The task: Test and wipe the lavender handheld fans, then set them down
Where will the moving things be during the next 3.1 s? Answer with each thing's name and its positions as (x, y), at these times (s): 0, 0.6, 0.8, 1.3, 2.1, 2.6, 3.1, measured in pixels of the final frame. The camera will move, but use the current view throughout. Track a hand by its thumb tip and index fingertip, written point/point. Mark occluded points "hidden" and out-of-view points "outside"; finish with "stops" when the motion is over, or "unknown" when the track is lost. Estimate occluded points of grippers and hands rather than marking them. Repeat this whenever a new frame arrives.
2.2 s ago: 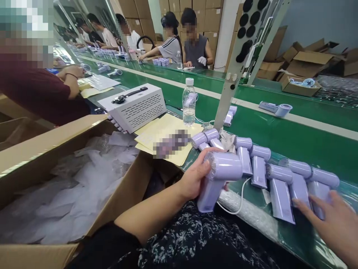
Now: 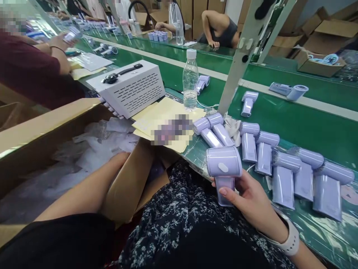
lavender handheld fan: (225, 170) (233, 176) (234, 175) (235, 173) (263, 180) (256, 177) (251, 177)
translucent plastic bag: hidden (116, 148) (118, 145) (115, 138) (218, 172) (221, 169) (225, 163)
left hand: (138, 153)/(135, 150) (120, 144)/(114, 143) (119, 140)/(113, 141) (107, 130)/(104, 134) (220, 158)/(221, 160) (219, 172)/(217, 164) (224, 165)/(220, 169)
right hand: (219, 185)/(217, 173) (220, 188)/(221, 175) (222, 187)/(223, 181) (226, 188)/(225, 177) (258, 182)/(252, 173) (253, 181)/(248, 171) (250, 183)/(246, 169)

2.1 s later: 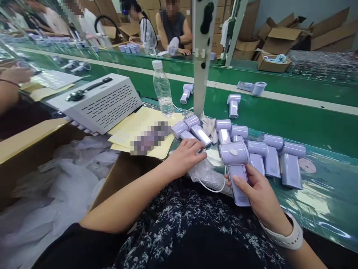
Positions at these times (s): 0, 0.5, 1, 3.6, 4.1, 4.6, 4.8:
lavender handheld fan: (237, 169) (231, 168) (229, 169) hidden hidden hidden hidden
lavender handheld fan: (234, 105) (234, 105) (234, 105) hidden (219, 132) (177, 145) (174, 146)
lavender handheld fan: (186, 93) (186, 93) (186, 93) hidden (230, 118) (195, 131) (191, 139)
translucent plastic bag: (200, 170) (204, 167) (205, 161) hidden hidden hidden hidden
left hand: (200, 157)/(202, 159) (202, 171)/(199, 164) (205, 163)/(202, 168) (111, 179)/(114, 177) (194, 144)/(208, 137) (175, 139)/(187, 140) (164, 135)/(180, 147)

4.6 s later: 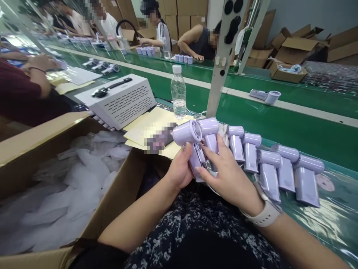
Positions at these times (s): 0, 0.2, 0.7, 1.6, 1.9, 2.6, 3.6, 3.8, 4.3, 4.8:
white wiping cloth: (223, 133) (223, 133) (223, 133) (223, 133) (223, 133) (223, 133) (230, 158) (225, 159) (229, 139) (229, 146)
lavender handheld fan: (191, 146) (188, 147) (180, 139) (179, 141) (182, 143) (175, 148) (211, 173) (210, 175) (195, 166) (208, 135)
lavender handheld fan: (209, 134) (203, 141) (196, 131) (198, 133) (198, 135) (194, 135) (224, 181) (225, 183) (215, 171) (236, 163)
white charging cable: (225, 194) (226, 194) (226, 203) (237, 179) (237, 179) (237, 179) (230, 194) stops
left hand: (195, 140)/(202, 143) (183, 136)/(195, 149) (163, 133)/(190, 140) (162, 140)/(191, 147) (165, 143)/(193, 148) (159, 149)/(190, 152) (207, 156)/(219, 183) (207, 159)/(219, 186) (188, 149)/(205, 175) (203, 141)/(211, 137)
right hand: (202, 163)/(202, 145) (217, 152)/(210, 154) (211, 172)/(209, 165) (199, 177)/(198, 189) (200, 173)/(198, 186) (204, 166)/(205, 183) (222, 160)/(210, 134) (217, 163)/(205, 150) (228, 126)/(234, 116) unknown

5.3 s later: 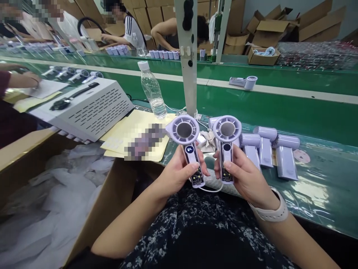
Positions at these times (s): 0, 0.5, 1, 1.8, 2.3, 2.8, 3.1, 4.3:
lavender handheld fan: (189, 147) (183, 149) (186, 152) (188, 148) (205, 152) (203, 156) (203, 157) (212, 161)
lavender handheld fan: (227, 145) (218, 148) (218, 151) (225, 148) (238, 152) (231, 156) (234, 159) (237, 161)
left hand: (201, 163)/(199, 149) (198, 166)/(195, 149) (197, 163)/(194, 153) (198, 158)/(196, 150) (198, 149)/(197, 150) (198, 162)/(198, 149) (193, 166)/(206, 164) (204, 164)/(205, 155)
right hand: (223, 160)/(218, 148) (221, 160)/(213, 155) (220, 159)/(214, 158) (225, 156)/(218, 154) (240, 148)/(219, 154) (242, 153)/(227, 154) (235, 151)/(221, 161) (235, 152)/(229, 147)

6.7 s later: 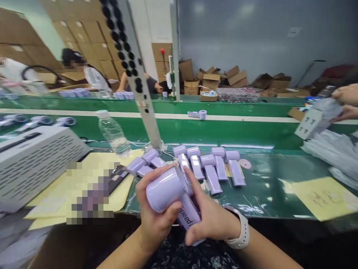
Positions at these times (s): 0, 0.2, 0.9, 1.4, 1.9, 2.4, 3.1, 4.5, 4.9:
lavender handheld fan: (235, 167) (235, 163) (234, 154) (238, 150) (124, 197) (99, 202) (111, 197) (101, 210) (93, 205)
lavender handheld fan: (220, 161) (220, 161) (222, 159) (237, 147) (147, 179) (121, 185) (132, 175) (128, 184) (123, 186)
lavender handheld fan: (168, 193) (231, 156) (313, 170) hidden hidden hidden hidden hidden hidden
lavender handheld fan: (187, 205) (243, 161) (324, 171) hidden hidden hidden hidden hidden hidden
white charging cable: hidden (183, 222) (183, 222) (183, 222) (179, 230) (175, 240) (176, 206) (174, 207) (167, 233)
left hand: (179, 196)/(159, 168) (183, 190)/(181, 170) (156, 198)/(158, 190) (144, 205)/(149, 198) (106, 209)/(138, 192) (48, 217)/(111, 196) (62, 212)/(122, 199) (45, 237)/(118, 206) (47, 215)/(110, 203)
right hand: (180, 239)/(181, 163) (234, 172)/(244, 147) (219, 165)/(225, 164) (236, 151)/(238, 157) (148, 208)/(140, 194) (150, 214)/(151, 212) (139, 218)/(144, 233) (150, 209)/(154, 225) (174, 175)/(171, 177)

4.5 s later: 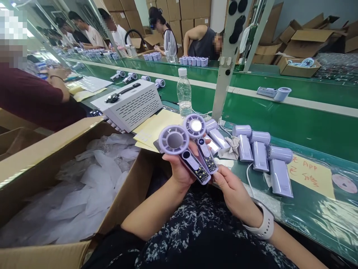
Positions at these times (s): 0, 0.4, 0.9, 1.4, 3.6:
white wiping cloth: (229, 148) (231, 144) (234, 146) (235, 139) (231, 150)
lavender handheld fan: (183, 152) (177, 145) (209, 170) (206, 165) (206, 146)
lavender handheld fan: (200, 140) (194, 140) (226, 174) (224, 167) (303, 90)
white charging cable: (249, 182) (241, 200) stops
left hand: (163, 153)/(196, 155) (160, 139)/(188, 150) (192, 156)/(217, 181) (191, 153)/(213, 177) (200, 143)/(212, 153)
right hand: (214, 170)/(213, 183) (229, 151)/(225, 151) (237, 150)/(236, 137) (238, 137)/(229, 137) (310, 94)/(318, 81)

